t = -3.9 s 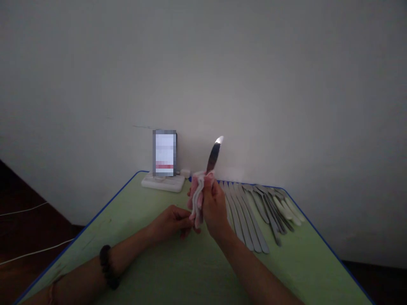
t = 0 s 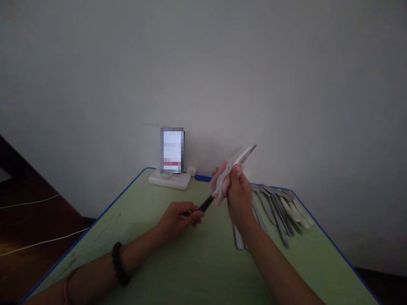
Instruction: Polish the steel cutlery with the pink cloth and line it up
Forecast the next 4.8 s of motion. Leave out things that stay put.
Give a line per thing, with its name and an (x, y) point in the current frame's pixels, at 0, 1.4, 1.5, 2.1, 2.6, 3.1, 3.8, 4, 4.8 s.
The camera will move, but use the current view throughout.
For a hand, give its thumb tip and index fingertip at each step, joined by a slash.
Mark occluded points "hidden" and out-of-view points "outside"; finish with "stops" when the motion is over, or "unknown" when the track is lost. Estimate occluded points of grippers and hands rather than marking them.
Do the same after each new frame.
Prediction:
steel table knife: (220, 186) (225, 172) (227, 172) (236, 180) (264, 169) (279, 186) (286, 198) (288, 197) (252, 165)
pink and white cloth: (224, 180) (266, 198) (273, 195) (256, 211) (271, 183) (280, 203) (277, 208) (282, 206) (283, 197)
left hand: (202, 211)/(200, 220) (152, 121)/(145, 140) (149, 121)/(144, 140) (163, 104)/(161, 142) (234, 137)/(237, 135) (249, 163)/(242, 162) (251, 167)/(254, 173) (253, 168)/(253, 171) (192, 126)/(189, 128)
right hand: (234, 166)/(221, 169) (250, 179)/(246, 192) (257, 178)/(252, 193) (239, 193)/(240, 206) (263, 169)/(260, 185) (262, 183)/(264, 201) (258, 187)/(251, 203) (264, 190)/(255, 203) (265, 180)/(263, 194)

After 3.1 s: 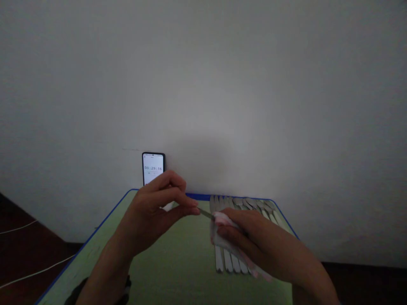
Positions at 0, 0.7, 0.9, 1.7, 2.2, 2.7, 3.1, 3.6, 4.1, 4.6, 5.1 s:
steel table knife: (229, 227) (233, 240) (234, 240) (210, 204) (200, 215) (184, 197) (210, 208) (200, 198) (200, 196) (211, 205) (194, 194)
pink and white cloth: (233, 241) (229, 247) (233, 245) (241, 230) (216, 239) (242, 231) (227, 231) (235, 229) (235, 227) (228, 228) (231, 222)
left hand: (201, 209)/(195, 208) (204, 212)/(206, 217) (204, 215)/(203, 218) (150, 174)/(147, 178) (193, 201)/(179, 220) (147, 169)/(140, 195) (192, 182)/(180, 207) (173, 175)/(164, 194) (175, 175)/(167, 193) (186, 178)/(178, 196) (167, 174)/(155, 192)
right hand: (217, 223)/(223, 237) (212, 229)/(212, 239) (216, 233)/(214, 241) (224, 216)/(228, 225) (204, 221)/(207, 241) (226, 218)/(232, 231) (209, 216)/(216, 224) (217, 215)/(221, 222) (217, 213)/(221, 221) (210, 212)/(215, 220) (213, 211)/(223, 218)

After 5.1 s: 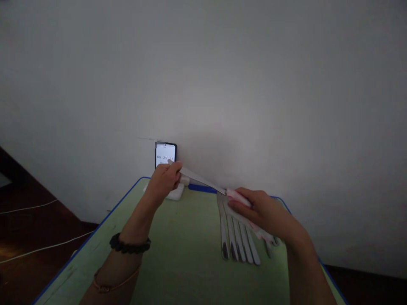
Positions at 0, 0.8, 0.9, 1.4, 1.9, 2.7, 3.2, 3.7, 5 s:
steel table knife: (209, 183) (202, 178) (201, 177) (205, 178) (219, 192) (247, 174) (245, 183) (245, 195) (231, 177)
pink and white cloth: (245, 213) (247, 211) (247, 211) (250, 210) (231, 210) (243, 188) (257, 185) (271, 182) (231, 185)
left hand: (184, 163)/(172, 179) (177, 158)/(166, 177) (175, 157)/(164, 177) (180, 159)/(170, 179) (197, 169)/(186, 185) (212, 196)/(205, 204) (229, 216)/(221, 229) (220, 220)/(206, 224) (212, 192)/(204, 202)
right hand: (228, 201)/(236, 209) (230, 201)/(233, 203) (230, 203)/(234, 206) (231, 197)/(233, 203) (218, 199)/(220, 205) (245, 170)/(238, 179) unknown

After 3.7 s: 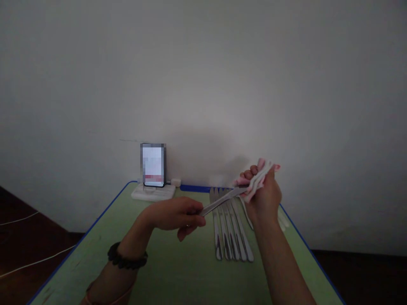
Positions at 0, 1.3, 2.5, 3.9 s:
steel table knife: (233, 193) (216, 177) (216, 193) (234, 180)
pink and white cloth: (257, 179) (216, 185) hidden (234, 183)
left hand: (208, 222)/(194, 226) (196, 194)/(190, 205) (172, 216)/(193, 201) (198, 208)/(197, 210)
right hand: (276, 157)/(259, 169) (230, 163)/(211, 164) unknown

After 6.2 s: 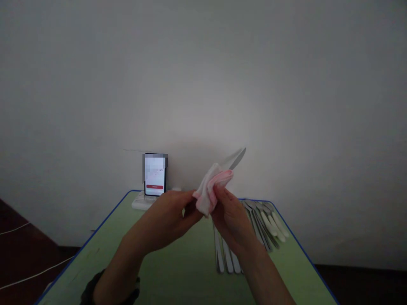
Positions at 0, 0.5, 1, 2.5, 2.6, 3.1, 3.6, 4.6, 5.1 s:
steel table knife: (216, 183) (216, 196) (217, 191) (215, 190) (215, 190) (220, 199) (224, 190) (225, 201) (227, 200)
pink and white cloth: (211, 186) (256, 179) (226, 184) (209, 194) (209, 194) (237, 184) (241, 186) (248, 190) (228, 197)
left hand: (203, 208)/(197, 215) (185, 210)/(178, 216) (186, 206)/(181, 216) (194, 218)/(190, 216) (198, 217)/(191, 218) (192, 222)/(181, 233) (207, 212)/(195, 225) (197, 218)/(177, 228) (209, 214)/(195, 226)
right hand: (217, 182)/(206, 183) (260, 170)/(254, 172) (231, 177)/(224, 179) (216, 186)/(206, 188) (214, 187)/(205, 190) (238, 178)/(233, 176) unknown

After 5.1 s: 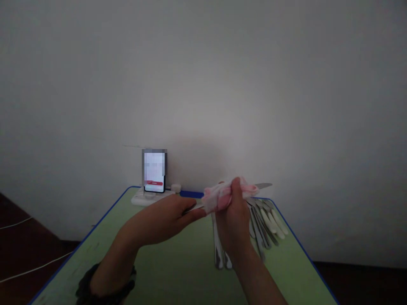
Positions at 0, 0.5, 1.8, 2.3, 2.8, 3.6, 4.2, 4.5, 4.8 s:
steel table knife: (225, 197) (219, 198) (224, 195) (214, 192) (218, 194) (222, 196) (227, 199) (226, 199) (232, 193)
pink and white cloth: (226, 194) (251, 187) (225, 192) (253, 187) (247, 187) (266, 187) (254, 187) (263, 188) (226, 194)
left hand: (206, 211)/(192, 223) (191, 211)/(173, 220) (202, 209)/(192, 219) (187, 199)/(185, 198) (196, 205)/(190, 205) (198, 205)/(192, 206) (205, 211)/(194, 215) (201, 209)/(187, 216) (207, 211)/(195, 215)
right hand: (236, 175)/(227, 182) (264, 171)/(253, 177) (239, 173)/(228, 184) (271, 172)/(249, 176) (262, 169)/(244, 177) (284, 168)/(266, 175) (271, 168)/(256, 178) (283, 167)/(267, 178) (242, 173)/(227, 181)

